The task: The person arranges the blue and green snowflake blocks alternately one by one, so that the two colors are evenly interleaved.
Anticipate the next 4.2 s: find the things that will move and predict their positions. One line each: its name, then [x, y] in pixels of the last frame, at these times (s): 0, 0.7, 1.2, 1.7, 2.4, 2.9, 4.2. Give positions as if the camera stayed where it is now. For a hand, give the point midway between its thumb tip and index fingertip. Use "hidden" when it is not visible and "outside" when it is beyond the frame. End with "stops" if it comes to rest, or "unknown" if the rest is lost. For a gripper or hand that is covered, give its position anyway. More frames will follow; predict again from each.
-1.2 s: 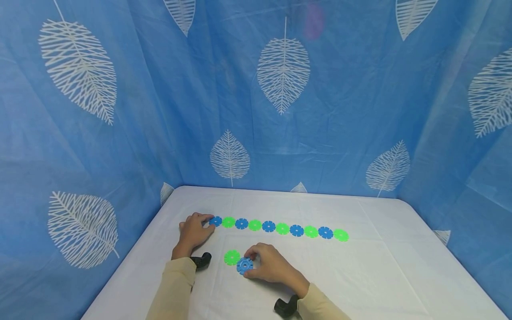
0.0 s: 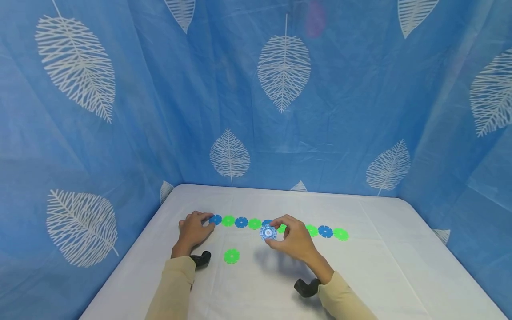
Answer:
blue snowflake block: [268, 233] [310, 227] [334, 223] [353, 222] [354, 231] [358, 234] [358, 236]
right hand: [270, 236] [313, 230] [337, 226] [357, 223] [357, 232] [362, 236] [361, 236]

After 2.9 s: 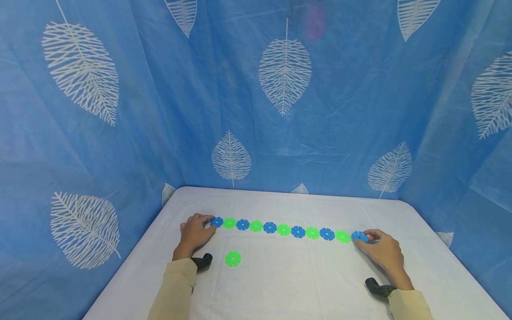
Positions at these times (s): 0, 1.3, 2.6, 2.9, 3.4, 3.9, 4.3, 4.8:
right hand: [364, 238] [364, 239] [315, 197] [297, 197] [276, 203] [253, 217] [241, 232] [238, 245]

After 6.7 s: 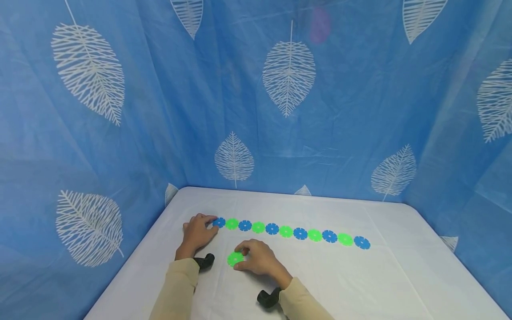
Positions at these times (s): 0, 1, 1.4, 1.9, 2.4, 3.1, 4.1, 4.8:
green snowflake block: [235, 260] [235, 259] [234, 258] [236, 258] [237, 251] [258, 238] [339, 215] [382, 224]
right hand: [236, 262] [236, 262] [234, 261] [235, 261] [236, 254] [259, 241] [343, 218] [385, 225]

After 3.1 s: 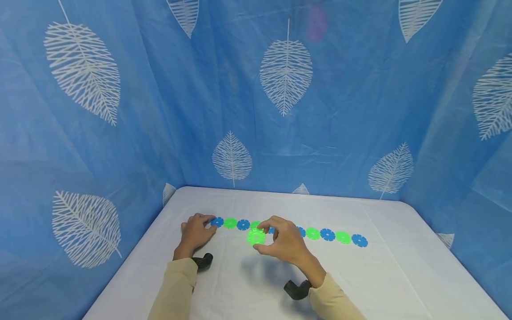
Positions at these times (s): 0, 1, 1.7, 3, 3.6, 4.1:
green snowflake block: [256, 237] [337, 214] [379, 222] [379, 241] stops
right hand: [258, 240] [340, 216] [383, 223] [383, 243] [381, 243] [383, 239]

